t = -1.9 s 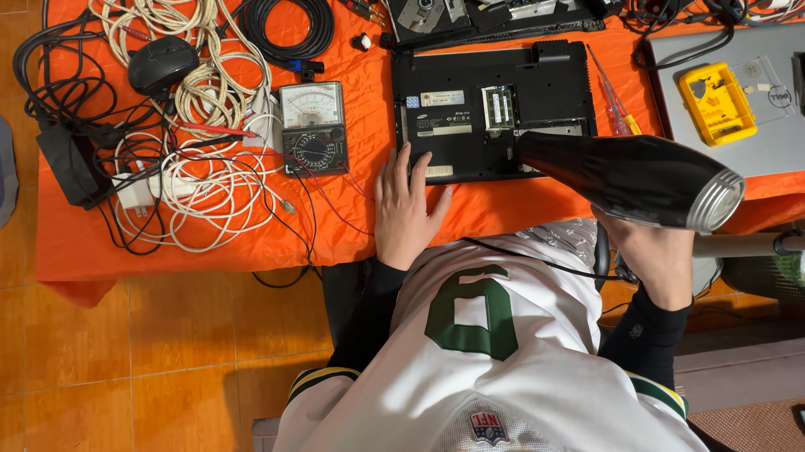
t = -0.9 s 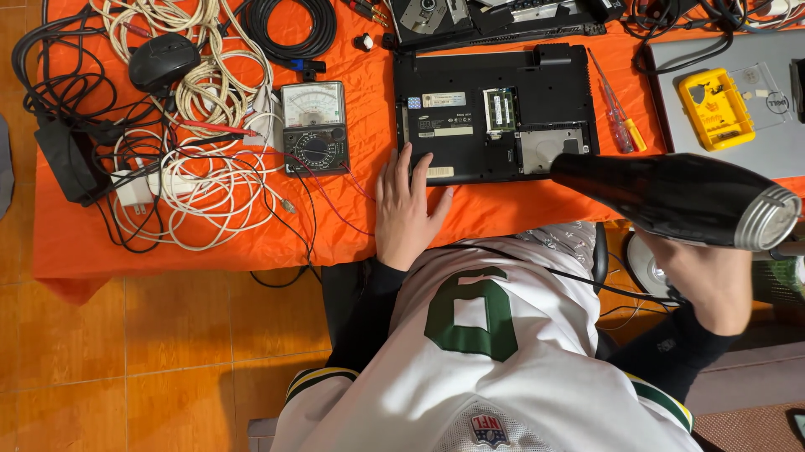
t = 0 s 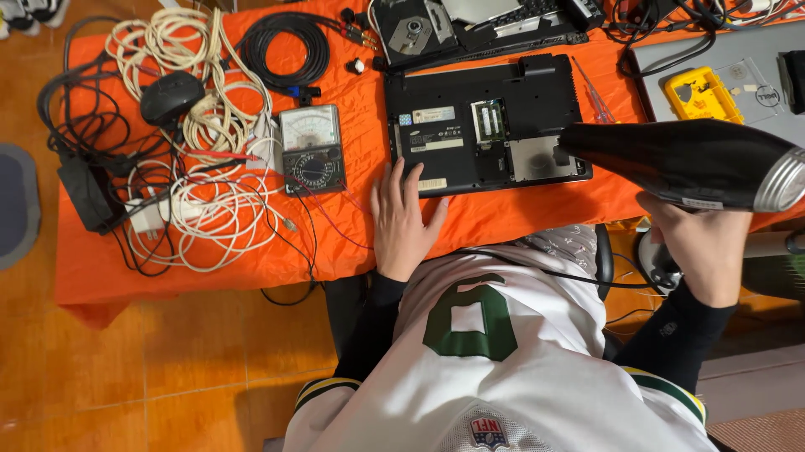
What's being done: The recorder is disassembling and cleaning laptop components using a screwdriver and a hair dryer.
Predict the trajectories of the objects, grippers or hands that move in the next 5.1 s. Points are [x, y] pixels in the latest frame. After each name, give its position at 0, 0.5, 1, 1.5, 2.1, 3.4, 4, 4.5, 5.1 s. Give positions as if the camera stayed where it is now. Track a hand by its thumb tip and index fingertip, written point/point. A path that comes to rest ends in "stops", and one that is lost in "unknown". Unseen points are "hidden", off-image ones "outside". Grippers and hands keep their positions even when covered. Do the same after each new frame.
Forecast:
black hair dryer: [694, 163] [602, 42] [389, 15] [310, 25] [293, 42] [305, 51] stops
left hand: [444, 200]/[418, 166] [409, 131]/[380, 111] [410, 173]/[391, 158] [409, 173]/[366, 149] [417, 176]/[366, 146] [425, 167]/[393, 144] [415, 161]/[405, 146] [412, 171]/[409, 147] [409, 175]/[409, 147]
right hand: [643, 196]/[656, 185] [551, 114]/[553, 109] [401, 52]/[405, 58] [330, 57]/[338, 60] [313, 63]/[322, 72] [532, 117]/[524, 101] [538, 118]/[534, 103] stops

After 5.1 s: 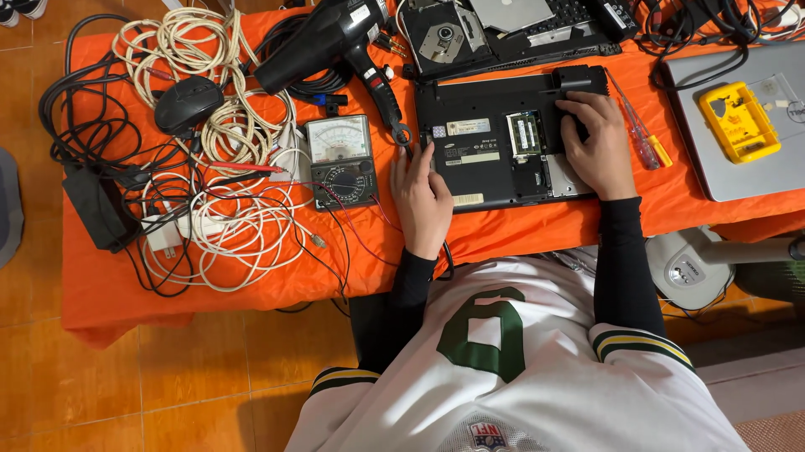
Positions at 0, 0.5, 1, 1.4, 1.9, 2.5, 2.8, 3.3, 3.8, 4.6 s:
right hand: [567, 119]/[562, 105] [568, 120]/[561, 104] [567, 119]/[562, 105] [568, 119]/[563, 108] [568, 119]/[563, 108] [568, 119]/[563, 108] [567, 120]/[563, 109] [568, 120]/[563, 109] [567, 119]/[562, 109] [589, 118]/[583, 105]

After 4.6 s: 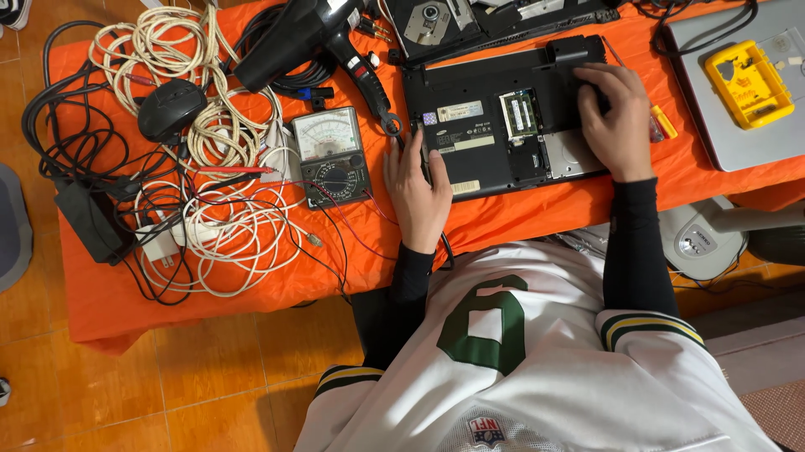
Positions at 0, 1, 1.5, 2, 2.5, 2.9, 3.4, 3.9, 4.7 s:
left hand: [434, 154]/[423, 130] [437, 154]/[407, 130] [444, 158]/[403, 133] [452, 162]/[405, 134] [471, 168]/[418, 128] [491, 200]/[415, 129] [493, 199]/[416, 130] [482, 191]/[417, 130] [472, 172]/[413, 131]
right hand: [589, 92]/[582, 77] [606, 98]/[601, 76] [607, 97]/[601, 76] [607, 97]/[600, 77] [607, 97]/[600, 77] [608, 97]/[600, 78] [607, 98]/[599, 79] [610, 98]/[602, 79] [515, 17]/outside

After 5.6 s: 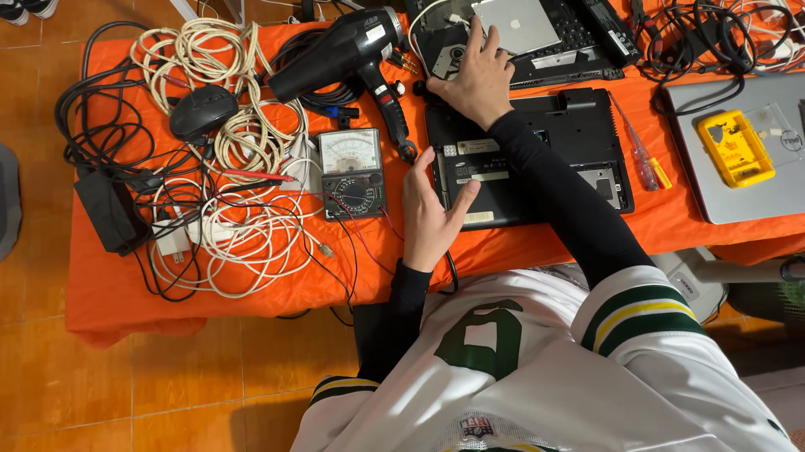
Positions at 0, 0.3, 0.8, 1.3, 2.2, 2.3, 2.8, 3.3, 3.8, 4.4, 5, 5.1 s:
black and silver optical drive: [453, 58] [456, 56] [479, 94] [427, 179] [407, 189] [409, 191] [410, 187] [419, 184] [416, 181] [425, 180] stops
left hand: [476, 185]/[429, 150] [474, 181]/[431, 150] [440, 179]/[411, 150] [370, 192]/[407, 153] [338, 198]/[401, 138] [341, 196]/[407, 137] [348, 198]/[402, 146] [361, 194]/[409, 153] [356, 188]/[424, 141] [364, 186]/[417, 149] [363, 181]/[427, 139] [367, 183]/[422, 143]
right hand: [432, 85]/[482, 15] [437, 86]/[484, 12] [466, 146]/[516, 60] [428, 235]/[458, 142] [458, 220]/[474, 166] [458, 218]/[477, 164] [448, 218]/[455, 177] [440, 233]/[434, 200] [443, 239]/[433, 216] [448, 222]/[438, 197] [453, 226]/[437, 208] [453, 218]/[439, 197]

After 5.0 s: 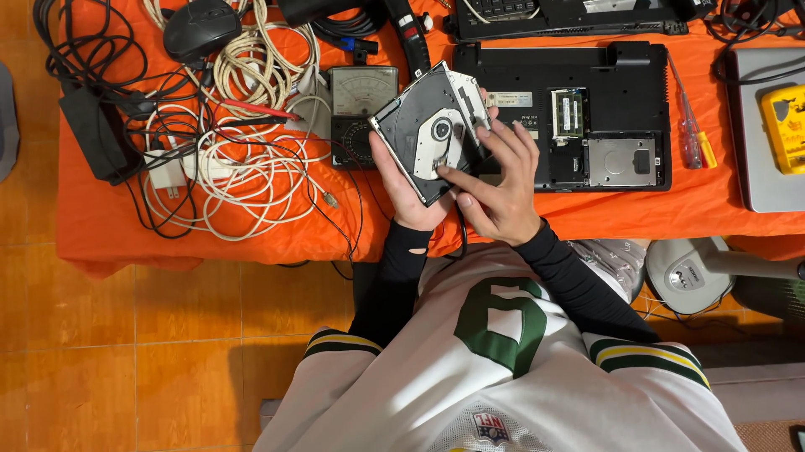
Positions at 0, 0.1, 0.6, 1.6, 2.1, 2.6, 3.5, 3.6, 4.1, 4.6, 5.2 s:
black and silver optical drive: [434, 133] [438, 133] [443, 135] [454, 142] [462, 143] [466, 144] [456, 148] [455, 148] [451, 146] [457, 147] [459, 147]
left hand: [369, 131]/[444, 90] [373, 134]/[438, 95] [402, 165]/[447, 97] [438, 179]/[444, 88] [446, 180]/[450, 88] [449, 180]/[451, 90] [426, 176]/[464, 108] [424, 175]/[466, 111] [418, 168]/[463, 129] [422, 170]/[472, 114] [425, 170]/[476, 111]
right hand: [462, 190]/[447, 169] [463, 181]/[450, 157] [473, 169]/[469, 134] [475, 181]/[467, 146] [479, 174]/[473, 138] [480, 177]/[475, 140] [477, 188]/[467, 162] [475, 187]/[465, 161] [480, 177]/[474, 145] [474, 188]/[468, 154] [484, 185]/[476, 157]

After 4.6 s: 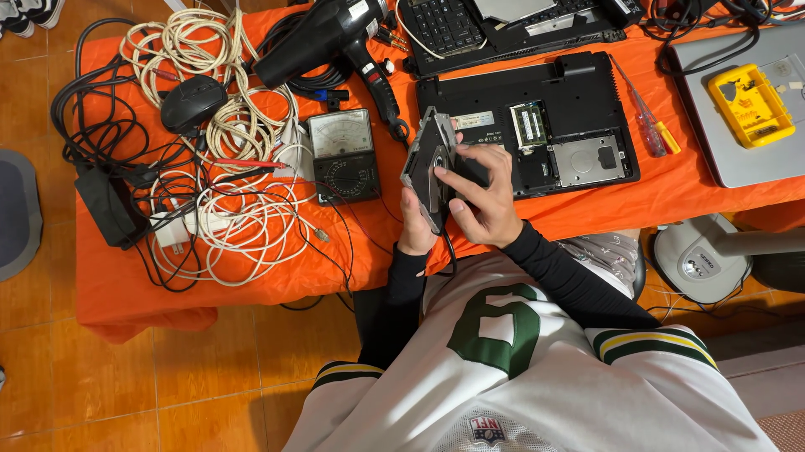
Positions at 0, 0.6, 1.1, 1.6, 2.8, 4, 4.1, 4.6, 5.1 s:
right hand: [452, 201]/[442, 171] [460, 196]/[449, 172] [463, 190]/[453, 162] [457, 193]/[449, 163] [459, 192]/[447, 168] [468, 184]/[452, 161] [472, 181]/[455, 161] [466, 188]/[450, 162] [463, 194]/[448, 172]

